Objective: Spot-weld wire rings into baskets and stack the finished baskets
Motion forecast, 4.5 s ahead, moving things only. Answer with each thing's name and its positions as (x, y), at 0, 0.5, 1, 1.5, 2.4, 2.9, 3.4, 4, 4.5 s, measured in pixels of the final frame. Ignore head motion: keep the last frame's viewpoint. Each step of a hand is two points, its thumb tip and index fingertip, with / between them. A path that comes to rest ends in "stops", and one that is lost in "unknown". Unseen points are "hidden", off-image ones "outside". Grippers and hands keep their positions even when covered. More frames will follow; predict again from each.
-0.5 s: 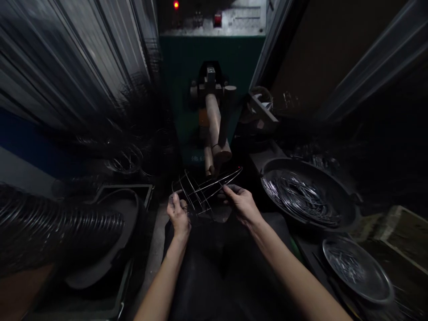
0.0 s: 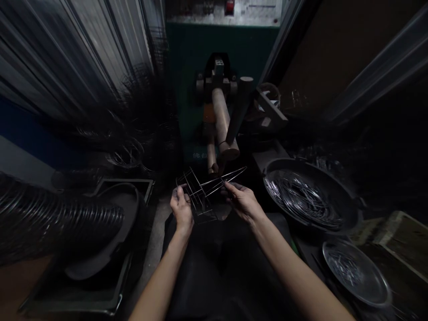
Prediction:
round wire basket: (201, 193) (201, 193) (202, 194) (199, 190) (213, 209) (218, 212) (205, 200) (197, 194) (192, 195)
left hand: (181, 186)/(186, 187) (181, 182)/(186, 183) (182, 181)/(187, 180) (178, 174)/(183, 174) (179, 204)/(188, 207) (196, 202)/(197, 204) (186, 197)/(190, 198) (173, 194)/(180, 193) (171, 192)/(177, 189)
right hand: (223, 182)/(225, 184) (223, 180)/(225, 182) (230, 185)/(230, 186) (229, 192)/(227, 192) (225, 246)/(219, 244) (338, 270)/(353, 276) (307, 227)/(308, 228) (235, 187)/(235, 188) (223, 184)/(226, 185)

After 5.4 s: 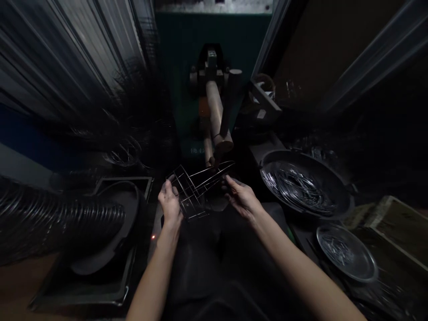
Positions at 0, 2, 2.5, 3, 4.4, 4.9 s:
round wire basket: hidden outside hidden (165, 200) (223, 233) (235, 228)
left hand: (169, 179)/(174, 176) outside unknown

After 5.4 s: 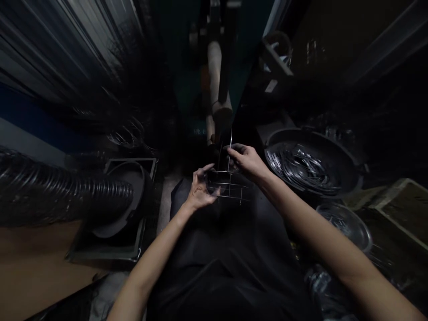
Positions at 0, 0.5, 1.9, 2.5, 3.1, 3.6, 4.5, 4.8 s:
round wire basket: (226, 187) (218, 162) (212, 164) (212, 164) (214, 162) (214, 162) (210, 164) (222, 184)
curved wire handle piece: (230, 149) (221, 141) hidden hidden hidden hidden hidden hidden
curved wire handle piece: hidden hidden (319, 157) (331, 147) (256, 131) (224, 137) (222, 141) (232, 148)
left hand: (221, 190)/(213, 167) (213, 167)/(204, 140) unknown
right hand: (226, 150)/(225, 152) (214, 130)/(220, 132) (326, 167)/(317, 164) (352, 125)/(333, 140) (251, 138)/(249, 142) (219, 123)/(221, 129) (217, 124)/(219, 126) (237, 132)/(236, 137)

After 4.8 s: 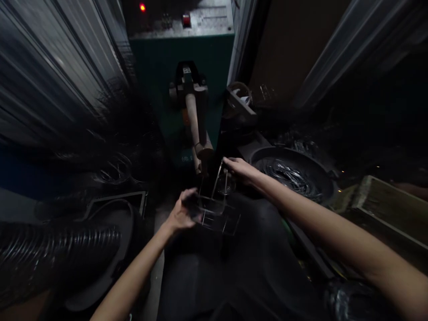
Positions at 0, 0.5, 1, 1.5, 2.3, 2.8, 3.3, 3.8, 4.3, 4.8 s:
round wire basket: (217, 212) (225, 249) (227, 239) (228, 242) (221, 252) (223, 239) (219, 213) (213, 191) (212, 186) (210, 191)
left hand: (203, 218)/(198, 194) (193, 223)/(181, 190) (236, 226)/(241, 226) (225, 204)/(225, 208) (226, 200)/(227, 204) (211, 258)/(213, 237) (209, 219)/(202, 197) (204, 198)/(199, 186) (202, 190)/(196, 176) (198, 189)/(188, 174)
right hand: (222, 161)/(222, 166) (251, 213)/(236, 208) (222, 185)/(212, 177) (218, 187)/(203, 176) (219, 248)/(218, 253) (217, 229)/(222, 228) (207, 183)/(212, 183) (205, 165)/(208, 165) (204, 159)/(209, 161) (216, 144)/(218, 151)

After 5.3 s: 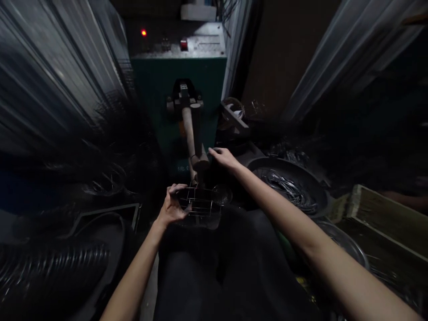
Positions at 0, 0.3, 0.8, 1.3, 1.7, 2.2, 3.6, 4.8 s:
round wire basket: (199, 205) (201, 201) (205, 201) (199, 202) (199, 204) (199, 202) (227, 256) (239, 286)
left hand: (190, 203)/(183, 189) (189, 201)/(184, 186) (190, 203)/(181, 187) (190, 201)/(179, 184) (188, 202)/(175, 184) (187, 200)/(177, 184) (214, 277)/(217, 268) (235, 240)/(231, 247)
right hand: (206, 150)/(208, 157) (195, 157)/(202, 156) (201, 162)/(206, 165) (196, 163)/(203, 166) (196, 165)/(203, 167) (195, 165)/(200, 167) (222, 203)/(230, 208) (252, 259)/(245, 256)

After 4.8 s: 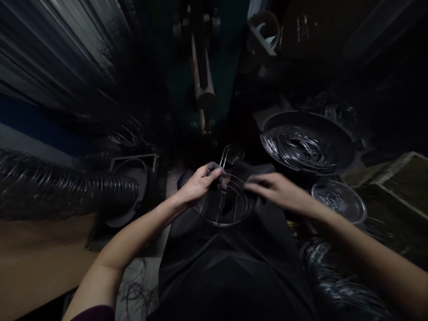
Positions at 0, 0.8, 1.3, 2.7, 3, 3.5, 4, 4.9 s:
round wire basket: (226, 198) (227, 225) (228, 221) (218, 208) (217, 205) (216, 202) (218, 201) (223, 185)
left hand: (228, 168)/(225, 176) (204, 172)/(204, 175) (204, 171)/(201, 173) (193, 142)/(199, 139) (194, 138)/(200, 137) (195, 137)/(197, 138) (197, 136)/(196, 140) (188, 182)/(200, 184)
right hand: (241, 184)/(237, 184) (229, 171)/(230, 175) (245, 179)/(241, 177) (227, 140)/(214, 132) (226, 136)/(214, 129) (218, 133)/(216, 132) (217, 132)/(220, 135) (270, 142)/(262, 144)

